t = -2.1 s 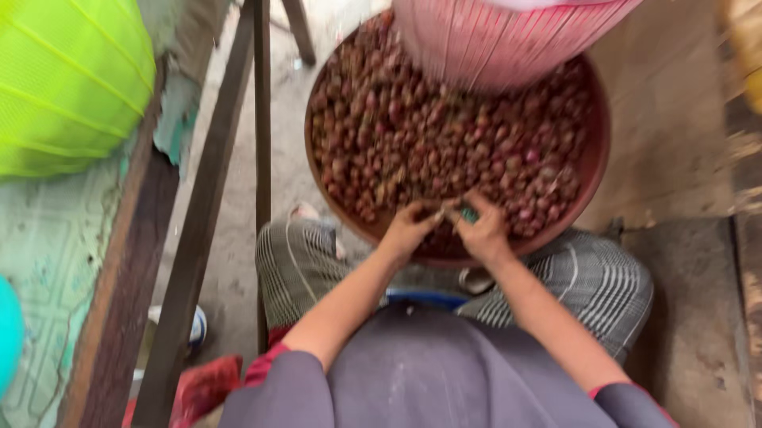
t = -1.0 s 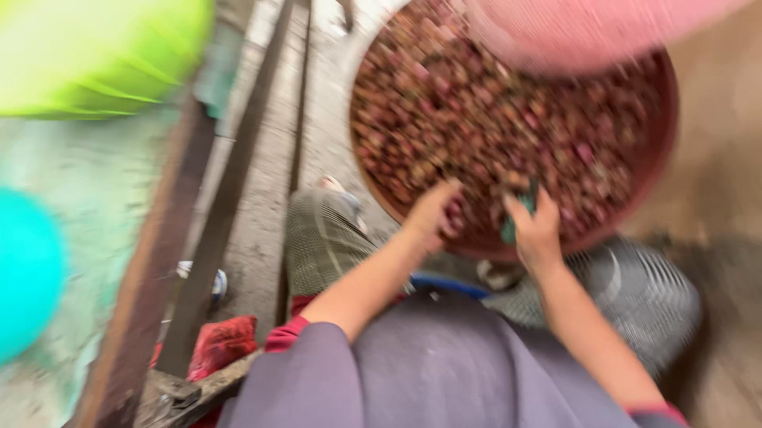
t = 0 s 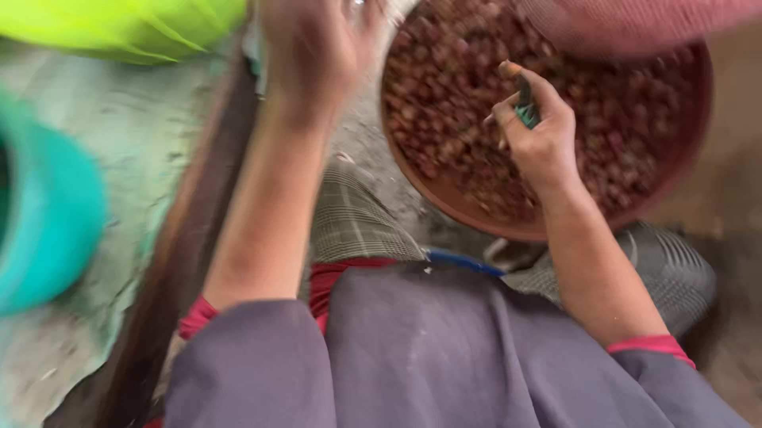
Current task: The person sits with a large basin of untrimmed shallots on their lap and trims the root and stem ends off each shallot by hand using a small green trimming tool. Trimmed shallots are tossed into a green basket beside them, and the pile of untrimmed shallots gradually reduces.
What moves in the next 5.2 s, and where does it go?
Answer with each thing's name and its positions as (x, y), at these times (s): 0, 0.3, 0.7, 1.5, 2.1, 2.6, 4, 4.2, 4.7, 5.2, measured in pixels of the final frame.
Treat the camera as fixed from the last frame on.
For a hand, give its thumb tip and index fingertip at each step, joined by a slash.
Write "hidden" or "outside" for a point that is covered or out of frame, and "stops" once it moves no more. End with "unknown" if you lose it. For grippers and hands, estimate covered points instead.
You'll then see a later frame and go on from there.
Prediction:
small green-handled trimming knife: (525, 108) (559, 175) (540, 190) (533, 188) (528, 186) (532, 184) hidden hidden hidden (518, 179)
small red shallot: hidden hidden hidden (494, 182) (497, 178) (489, 160) hidden hidden hidden hidden
pale shallot: hidden hidden hidden hidden hidden hidden hidden (474, 152) (475, 166) (491, 165)
left hand: (374, 1)/(362, 5) (472, 184)/(481, 180) (491, 196)/(493, 181) (496, 188)/(491, 180) (498, 184)/(495, 172) (486, 162)/(477, 158) (449, 145)/(440, 134) (470, 161)/(457, 148) (480, 175)/(465, 163) (484, 171)/(487, 159)
right hand: (500, 112)/(507, 76) (537, 171)/(541, 152) (517, 193)/(520, 176) (510, 189)/(510, 173) (508, 184)/(523, 155) (511, 184)/(523, 156) (495, 175)/(495, 152) (490, 178)/(495, 151) (499, 174)/(493, 157) (500, 177)/(505, 167)

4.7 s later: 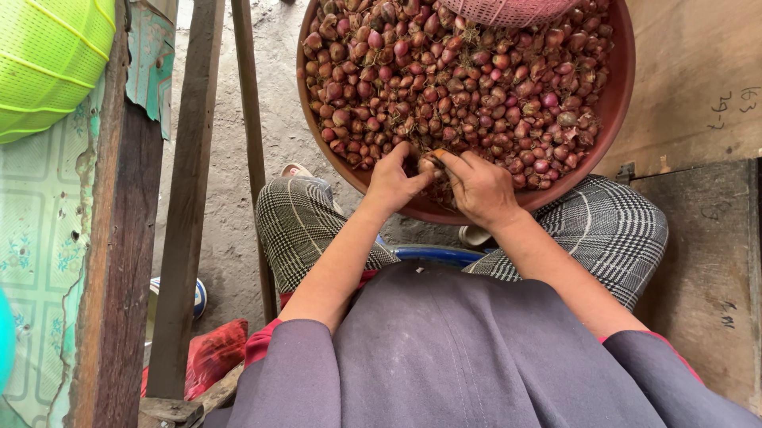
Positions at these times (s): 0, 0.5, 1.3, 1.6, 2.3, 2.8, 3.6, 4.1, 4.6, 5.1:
small green-handled trimming knife: hidden (473, 169) (453, 167) (453, 169) (459, 156) (467, 161) (504, 164) (487, 167) (478, 168) (464, 171)
pale shallot: (426, 165) (443, 160) (433, 158) (435, 160) (437, 148) (447, 159) hidden hidden (422, 179) (420, 171)
left hand: (434, 173)/(417, 162) (436, 168)/(438, 155) (430, 166)/(431, 152) (431, 167)/(436, 155) (441, 149)/(437, 146) (451, 163)/(446, 155) (409, 148)/(401, 144) (408, 148)/(408, 142) (448, 185)/(444, 174) (446, 170)/(442, 161)
right hand: (450, 170)/(441, 153) (454, 171)/(457, 159) (456, 177)/(448, 151) (454, 178)/(447, 154) (454, 156)/(448, 141) (463, 159)/(460, 151) (484, 167)/(485, 144) (471, 171)/(475, 153) (459, 174)/(460, 173) (464, 177)/(461, 154)

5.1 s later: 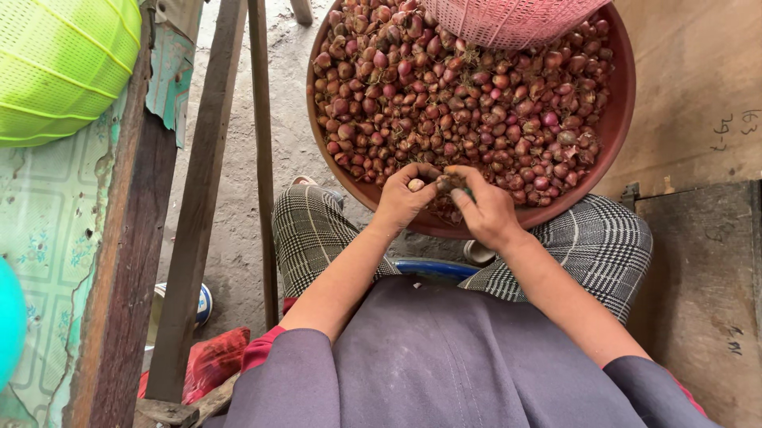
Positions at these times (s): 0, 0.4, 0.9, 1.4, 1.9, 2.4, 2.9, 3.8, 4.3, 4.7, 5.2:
small green-handled trimming knife: (456, 184) (460, 185) (466, 197) (483, 181) (472, 191) (479, 186) (454, 185) (465, 206) (459, 201) (468, 207) (461, 208)
left hand: (440, 184)/(437, 175) (441, 187)/(439, 179) (448, 192)/(445, 184) (442, 189)/(439, 181) (432, 182)/(435, 176) (439, 188)/(440, 180) (433, 183)/(432, 178) (428, 181)/(433, 169) stops
right hand: (455, 191)/(453, 168) (453, 187)/(455, 175) (464, 177)/(461, 174) (463, 183)/(469, 152) (453, 199)/(458, 176) (452, 192)/(461, 160) (455, 190)/(445, 177) stops

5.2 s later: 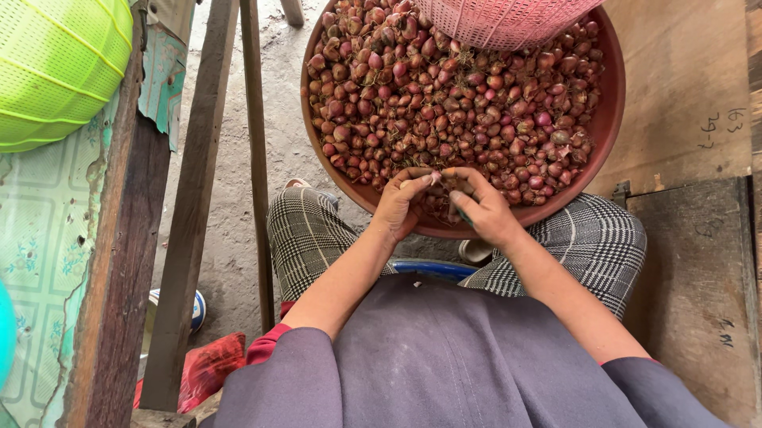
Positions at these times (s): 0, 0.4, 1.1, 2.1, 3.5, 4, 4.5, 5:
small green-handled trimming knife: (462, 209) (470, 206) (471, 206) (476, 176) (460, 217) (466, 210) (468, 202) (470, 194)
small pink shallot: (435, 177) (436, 181) (423, 188) hidden hidden hidden hidden hidden
left hand: (425, 179)/(427, 171) (430, 185)/(432, 171) (405, 180)/(428, 173) unknown
right hand: (457, 195)/(449, 174) (461, 191)/(453, 170) (463, 188)/(453, 169) (457, 194)/(453, 154) (439, 221)/(441, 215) (450, 213)/(445, 208) (579, 26)/(573, 33) (449, 198)/(451, 178)

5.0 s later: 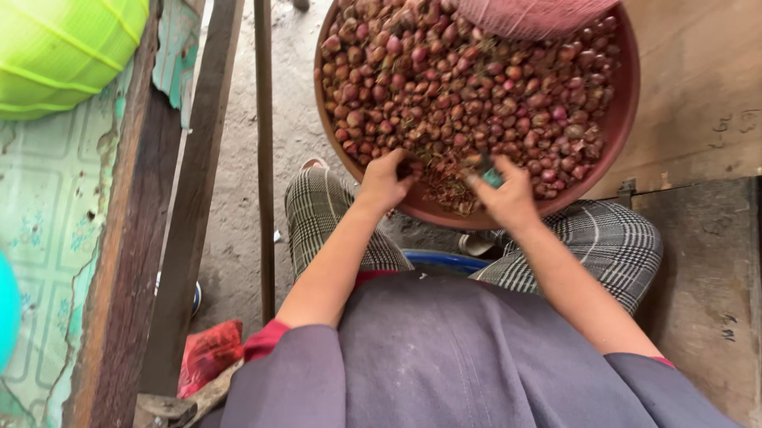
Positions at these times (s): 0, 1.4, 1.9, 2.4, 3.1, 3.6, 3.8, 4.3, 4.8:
small green-handled trimming knife: (489, 174) hidden (476, 200) (475, 186) (479, 181) (483, 177) (484, 178) (496, 169) (497, 165)
left hand: (415, 177)/(415, 160) (443, 184)/(440, 168) (441, 186)/(437, 168) (441, 190)/(442, 177) (447, 196)/(442, 171) (410, 168)/(411, 166) (416, 169)/(417, 164) (435, 146)/(421, 137) (442, 144)/(435, 132)
right hand: (469, 177)/(471, 157) (469, 180)/(462, 167) (469, 180)/(458, 164) (458, 188)/(456, 176) (462, 184)/(462, 172) (466, 183)/(470, 165) (465, 182)/(467, 165) (477, 172)/(480, 158) (478, 168)/(481, 154)

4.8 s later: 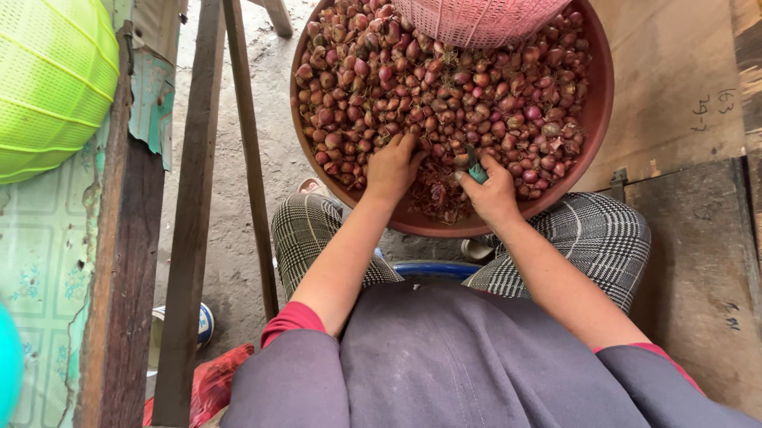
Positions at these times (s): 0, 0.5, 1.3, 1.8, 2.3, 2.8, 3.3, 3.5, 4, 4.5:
small green-handled trimming knife: (476, 170) (474, 172) (456, 183) (469, 186) (477, 180) (460, 206) (464, 190) (473, 185) (479, 175) (467, 176)
small red shallot: hidden (444, 171) (437, 180) (442, 182) (447, 191) (440, 181) (443, 185) hidden hidden hidden
left hand: (421, 155)/(413, 144) (440, 175)/(442, 163) (438, 180)/(433, 176) (449, 196)/(443, 181) (447, 195)/(445, 185) (436, 184)/(435, 180) (438, 188)/(437, 187) (428, 178)/(425, 172) (410, 149)/(409, 153) (421, 176)/(420, 166)
right hand: (458, 175)/(459, 161) (455, 174)/(457, 162) (451, 186)/(452, 167) (451, 190)/(454, 174) (456, 182)/(459, 170) (454, 191)/(447, 178) (447, 197)/(451, 178) (451, 191)/(453, 182) (459, 180)/(462, 151) (449, 183)/(453, 161)

